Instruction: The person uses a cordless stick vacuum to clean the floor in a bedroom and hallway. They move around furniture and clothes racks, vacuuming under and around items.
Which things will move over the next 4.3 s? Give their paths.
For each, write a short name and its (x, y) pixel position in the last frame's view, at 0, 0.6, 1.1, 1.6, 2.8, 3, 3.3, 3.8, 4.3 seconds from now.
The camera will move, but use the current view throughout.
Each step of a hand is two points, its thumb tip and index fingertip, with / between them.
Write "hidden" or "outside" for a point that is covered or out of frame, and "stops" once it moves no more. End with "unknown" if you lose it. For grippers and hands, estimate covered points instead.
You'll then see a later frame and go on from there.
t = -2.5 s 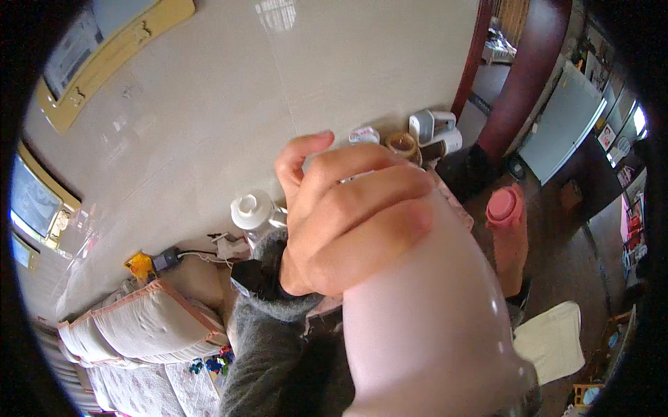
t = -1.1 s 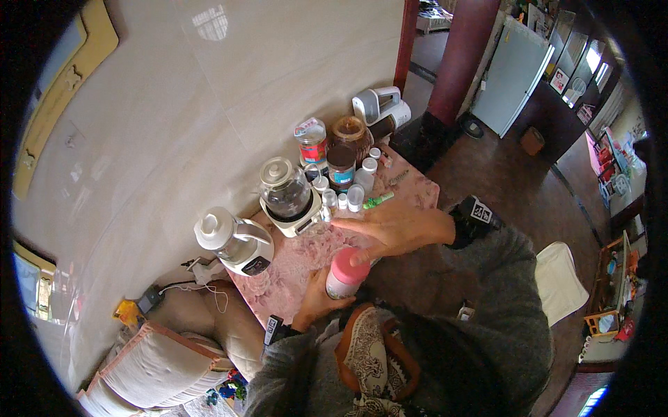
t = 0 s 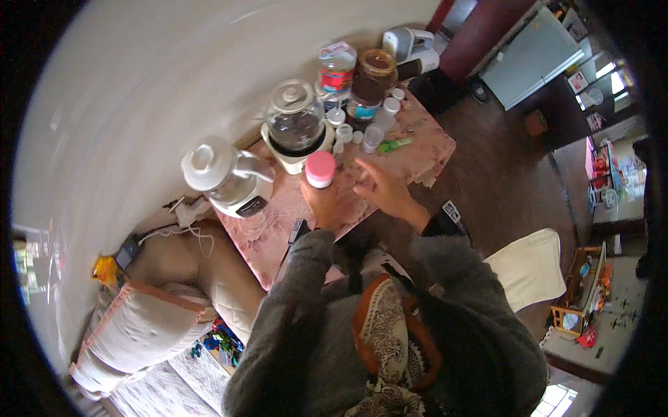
white and gray cordless stick vacuum: (411, 53) (411, 53) (405, 56) (420, 66) outside outside outside outside outside
left hand: (341, 175)/(320, 166) (369, 191)/(349, 187) (412, 46)/(408, 45) (427, 49)/(407, 50) (472, 1)/(461, 1) (474, 2)/outside outside outside outside
right hand: (357, 188)/(359, 161) (498, 197)/(492, 205) (501, 130)/(494, 132) (490, 96)/(487, 99) outside outside outside outside outside

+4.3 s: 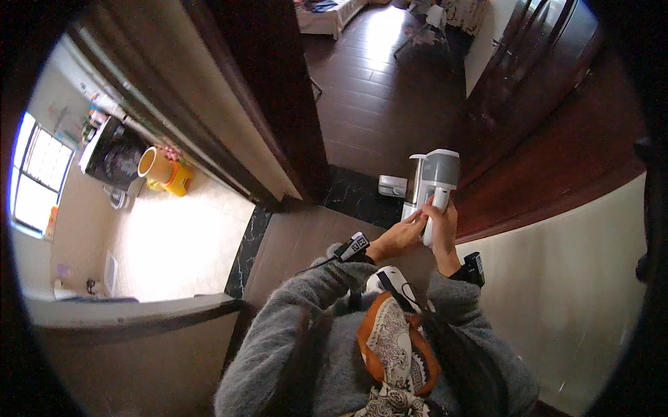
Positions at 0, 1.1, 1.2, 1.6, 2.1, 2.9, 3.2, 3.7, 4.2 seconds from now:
white and gray cordless stick vacuum: (431, 188) (427, 193) (426, 194) (394, 140) (438, 195) (410, 113) (434, 137) (377, 68) (427, 93)
left hand: (420, 240)/(429, 213) (400, 233)/(404, 210) (368, 229)/(369, 211) (323, 226)/(320, 221) (349, 181)/(346, 181) (345, 142)/(342, 145) (338, 136)/(346, 154) (331, 92)/(340, 103) (326, 66)/(329, 73)
right hand: (428, 202)/(431, 194) (429, 200)/(432, 203) (429, 203)/(431, 206) (396, 150)/(400, 148) (454, 218)/(458, 213) (414, 125)/(418, 124) (445, 146)/(446, 149) (384, 73)/(387, 74) (440, 93)/(441, 95)

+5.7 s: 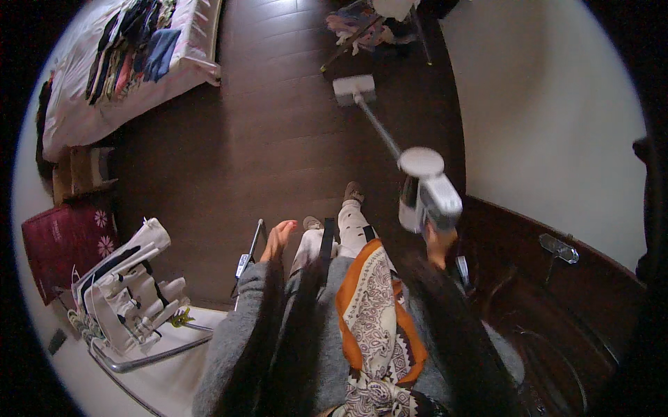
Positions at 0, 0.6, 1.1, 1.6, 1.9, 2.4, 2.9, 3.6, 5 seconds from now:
white and gray cordless stick vacuum: (427, 191) (416, 252) (327, 142) (258, 47) (314, 67) (294, 56) (234, 13) outside outside
left hand: (290, 223)/(295, 223) (270, 268)/(274, 269) (257, 252)/(263, 250) (275, 247)/(279, 245) (264, 256)/(270, 256) (193, 169)/(198, 169) (173, 142)/(179, 142) (192, 97)/(198, 96) (175, 41)/(179, 44)
right hand: (427, 222)/(437, 217) (425, 279)/(430, 274) (336, 165)/(343, 165) (265, 54)/(273, 50) (331, 89)/(339, 81) (304, 68)/(305, 70) (233, 23)/(238, 23) outside outside

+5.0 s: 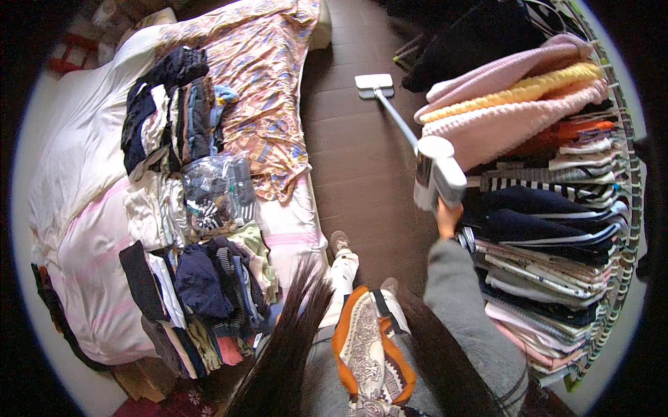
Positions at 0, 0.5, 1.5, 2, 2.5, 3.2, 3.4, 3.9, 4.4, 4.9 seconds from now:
white and gray cordless stick vacuum: (438, 172) (440, 243) (407, 365) (422, 337) (351, 389) (433, 358) (375, 384) (345, 374) (380, 400) (291, 390)
left hand: (288, 304)/(293, 303) (297, 282)/(301, 282) (311, 297)/(308, 296) (374, 236)/(370, 236) (410, 271)/(404, 273) outside outside outside outside outside
right hand: (437, 198)/(447, 195) (430, 277)/(438, 275) (394, 381)/(399, 379) (403, 353)/(407, 354) (332, 398)/(335, 398) (411, 372)/(411, 372) (352, 400)/(356, 401) (320, 374)/(314, 378) (374, 399)/(368, 399) (279, 391)/(275, 390)

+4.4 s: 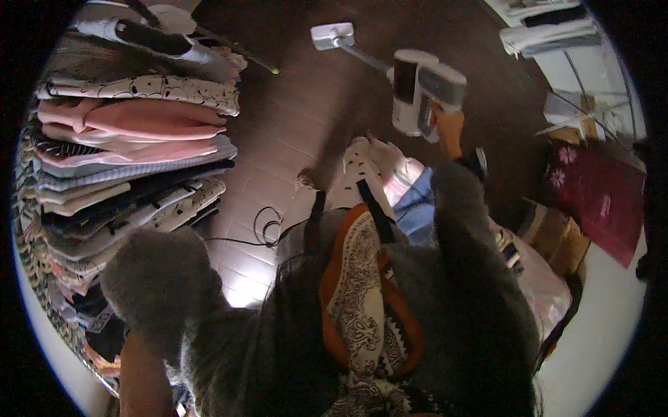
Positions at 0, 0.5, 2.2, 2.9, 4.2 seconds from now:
white and gray cordless stick vacuum: (425, 91) (464, 232) outside (451, 97) (500, 132)
left hand: (255, 315)/(266, 304) (198, 395)/(211, 397) outside outside (530, 44)/(529, 49)
right hand: (428, 107)/(434, 105) (466, 253)/(469, 253) (498, 13)/(495, 17) (435, 104)/(448, 118) (491, 140)/(490, 142)

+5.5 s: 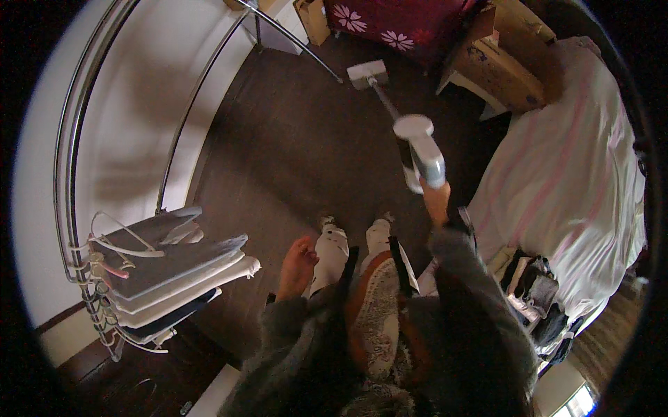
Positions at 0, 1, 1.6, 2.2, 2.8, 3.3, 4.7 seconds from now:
white and gray cordless stick vacuum: (419, 149) (411, 341) (467, 249) (368, 384) (377, 362) (345, 377) (314, 412)
left hand: (303, 246)/(308, 239) (291, 238)/(298, 235) (260, 282)/(266, 277) (285, 336)/(290, 334) (258, 361)/(263, 359) (232, 361)/(235, 360) (216, 380)/(219, 379)
right hand: (424, 184)/(430, 182) (399, 364)/(405, 362) (460, 270)/(465, 270) (353, 396)/(361, 394) (364, 370)/(367, 368) (341, 382)/(341, 383) outside

